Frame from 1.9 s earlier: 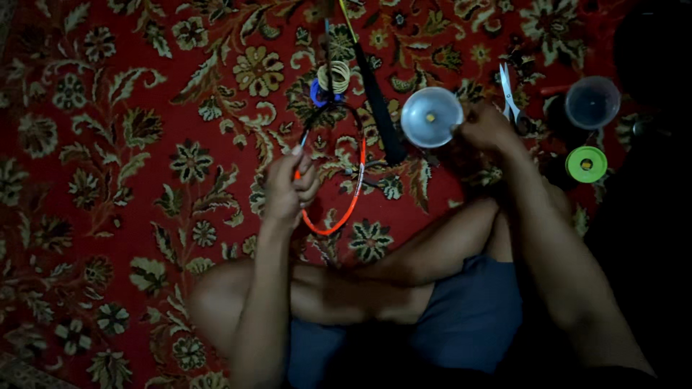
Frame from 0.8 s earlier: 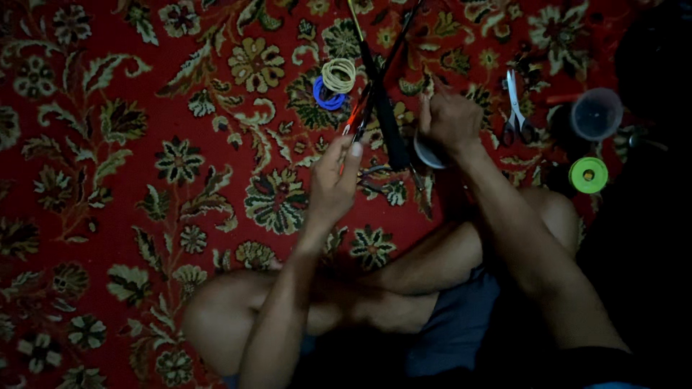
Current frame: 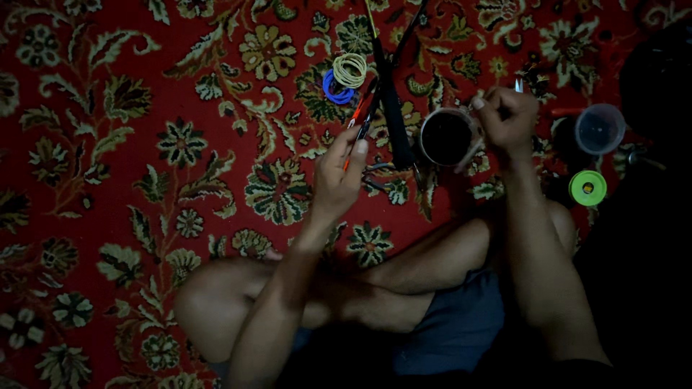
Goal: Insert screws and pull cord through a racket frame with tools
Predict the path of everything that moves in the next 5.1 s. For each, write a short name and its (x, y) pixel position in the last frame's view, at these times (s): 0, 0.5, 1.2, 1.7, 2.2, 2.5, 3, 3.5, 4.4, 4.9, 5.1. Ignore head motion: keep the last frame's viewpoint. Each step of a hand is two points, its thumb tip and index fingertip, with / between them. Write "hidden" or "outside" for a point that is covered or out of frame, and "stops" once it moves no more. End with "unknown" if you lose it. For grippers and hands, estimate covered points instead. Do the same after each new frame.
orange and black badminton racket: (374, 95) (372, 96) (383, 118) (386, 115) (387, 117) (385, 117) (376, 121) (373, 113) (381, 117) (379, 116) (368, 115)
clear round plastic lid: (471, 149) (429, 195) stops
left hand: (357, 150)/(365, 134) (361, 148)/(364, 129) (376, 163)/(380, 131) (379, 161)/(382, 129) (386, 162)/(385, 128) (382, 161)/(379, 134) (366, 151)/(365, 135) (373, 162)/(370, 129) (378, 167)/(375, 131) (376, 161)/(374, 130) (368, 150)/(362, 129)
right hand: (473, 97)/(493, 122) (441, 131)/(441, 131) (413, 138)/(412, 145) (401, 144)/(402, 144) (388, 148)/(397, 145) (393, 137)/(398, 141) (390, 148)/(393, 135) (386, 152)/(394, 128) (382, 152)/(397, 133) (377, 154)/(386, 142) (423, 116)/(432, 104)

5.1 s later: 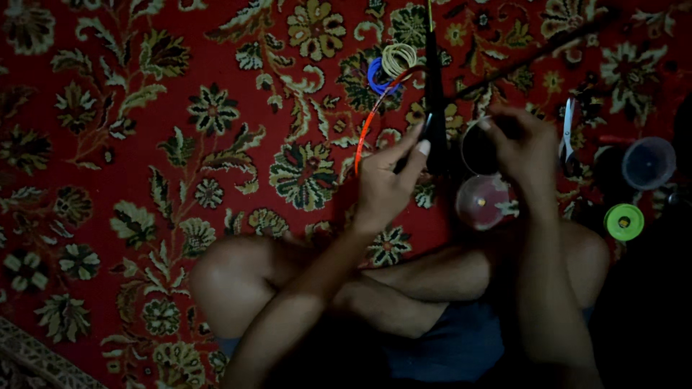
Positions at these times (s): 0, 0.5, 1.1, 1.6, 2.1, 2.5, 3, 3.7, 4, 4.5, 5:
orange and black badminton racket: (429, 110) (428, 97) (426, 86) (430, 88) (434, 105) (439, 117) (433, 101) (420, 95) stops
left hand: (422, 147)/(420, 124) (418, 145)/(409, 132) (407, 136)/(394, 114) (404, 144)/(399, 119) (385, 143)/(391, 140) (386, 149)/(393, 146) (380, 138)/(387, 134) (377, 132)/(381, 127) (380, 128)/(383, 123) (383, 129)/(385, 125) (381, 134)/(384, 131)
right hand: (480, 121)/(491, 110) (493, 142)/(494, 144) (489, 142)/(495, 144) (493, 136)/(502, 141) (482, 133)/(481, 135) (447, 161)/(448, 159) (429, 156)/(431, 160) (426, 137)/(425, 143) (415, 143)/(416, 144) (403, 151)/(411, 148) (403, 141)/(415, 142)

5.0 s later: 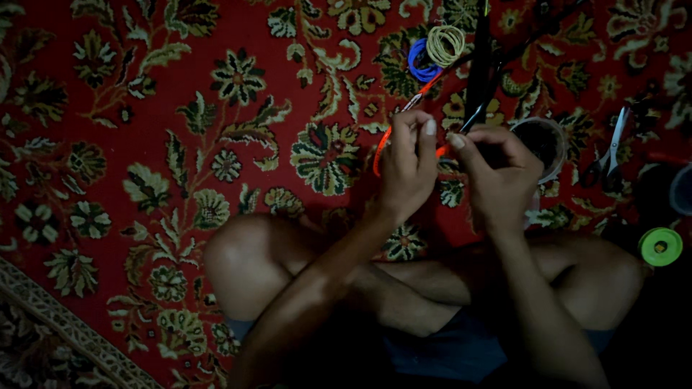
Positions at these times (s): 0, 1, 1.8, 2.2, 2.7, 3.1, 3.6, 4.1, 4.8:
orange and black badminton racket: (478, 84) (488, 74) (493, 70) (492, 70) (472, 65) (478, 67) (488, 69) stops
left hand: (428, 125)/(431, 122) (448, 140)/(451, 134) (452, 141)/(453, 135) (444, 138)/(438, 124) (439, 131)/(433, 111) (453, 147)/(448, 130) (450, 144)/(446, 139) (452, 144)/(448, 138) (463, 150)/(465, 127)
right hand: (451, 136)/(464, 138) (459, 119)/(474, 118) (459, 119)/(474, 119) (457, 122)/(472, 122) (463, 133)/(476, 131) (454, 142)/(457, 137) (453, 147)/(455, 141) (483, 124)/(490, 126) (479, 142)/(489, 145)

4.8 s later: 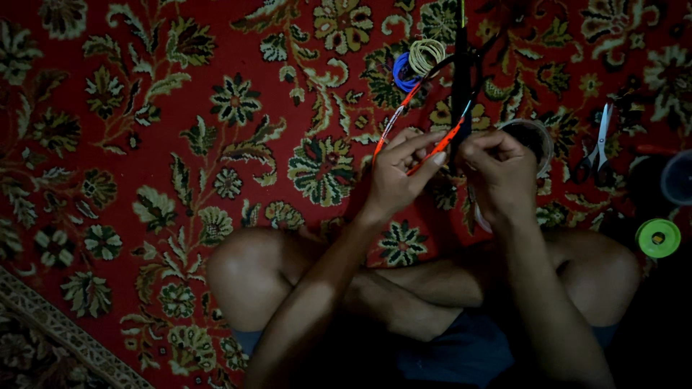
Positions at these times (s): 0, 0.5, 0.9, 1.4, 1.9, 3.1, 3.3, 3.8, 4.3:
orange and black badminton racket: (456, 80) (442, 73) (442, 74) (436, 74) (435, 76) (428, 71) (430, 70) (436, 73) (439, 76)
left hand: (443, 155)/(442, 133) (439, 156)/(432, 129) (440, 157)/(434, 133) (431, 151)/(429, 129) (432, 156)/(432, 134) (423, 142)/(423, 160) (426, 142)/(420, 162) (432, 146)/(421, 167) (425, 156)/(432, 156)
right hand: (458, 146)/(468, 149) (455, 157)/(467, 144) (450, 159)/(457, 146) (436, 161)/(442, 153) (434, 158)/(440, 149) (520, 145)/(523, 144) (528, 144)/(530, 143) (531, 144)/(535, 144) (506, 132)/(503, 132)

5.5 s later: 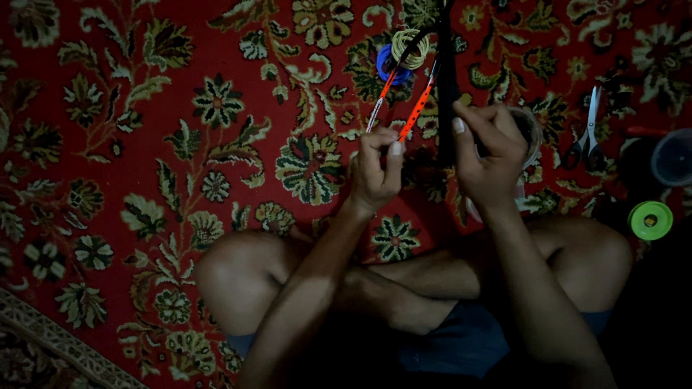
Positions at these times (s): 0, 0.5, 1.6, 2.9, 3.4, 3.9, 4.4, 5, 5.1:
left hand: (396, 142)/(394, 140) (401, 143)/(397, 141) (406, 145)/(411, 121) (409, 149)/(415, 127) (411, 156)/(419, 134) stops
right hand: (462, 118)/(457, 103) (452, 124)/(451, 112) (428, 144)/(429, 135) (422, 150)/(440, 124) (419, 149)/(438, 130) (414, 154)/(419, 140) (417, 154)/(416, 143) stops

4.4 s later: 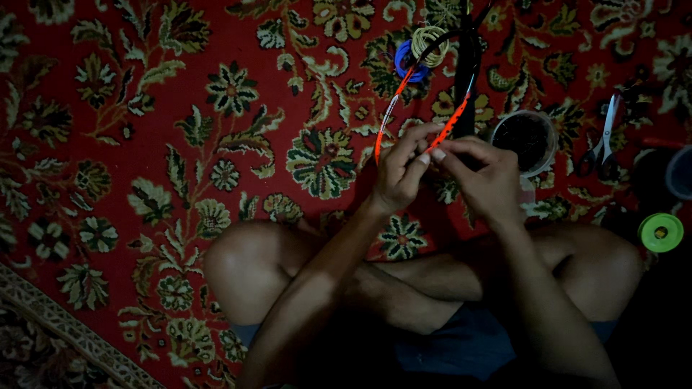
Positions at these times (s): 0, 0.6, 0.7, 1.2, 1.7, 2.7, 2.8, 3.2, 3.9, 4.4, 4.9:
orange and black badminton racket: (454, 67) (447, 68) (445, 68) (445, 67) (460, 84) (488, 80) (489, 80) (488, 79) (484, 83) (484, 84) (477, 75)
left hand: (424, 156)/(439, 130) (427, 155)/(439, 129) (429, 153)/(441, 128) (433, 146)/(436, 121) (432, 131)/(433, 112) (437, 140)/(449, 122) (441, 144)/(453, 122) (440, 146)/(450, 126) (439, 149)/(454, 131) (447, 146)/(454, 129) (454, 141)/(449, 124)
right hand: (436, 152)/(435, 142) (434, 150)/(433, 142) (432, 150)/(432, 143) (453, 137)/(453, 129) (520, 139)/(521, 134) (498, 141)/(503, 135) (475, 147)/(478, 140) (465, 143)/(476, 140) (459, 142)/(478, 133) (456, 145)/(472, 133) (481, 139)/(481, 123)

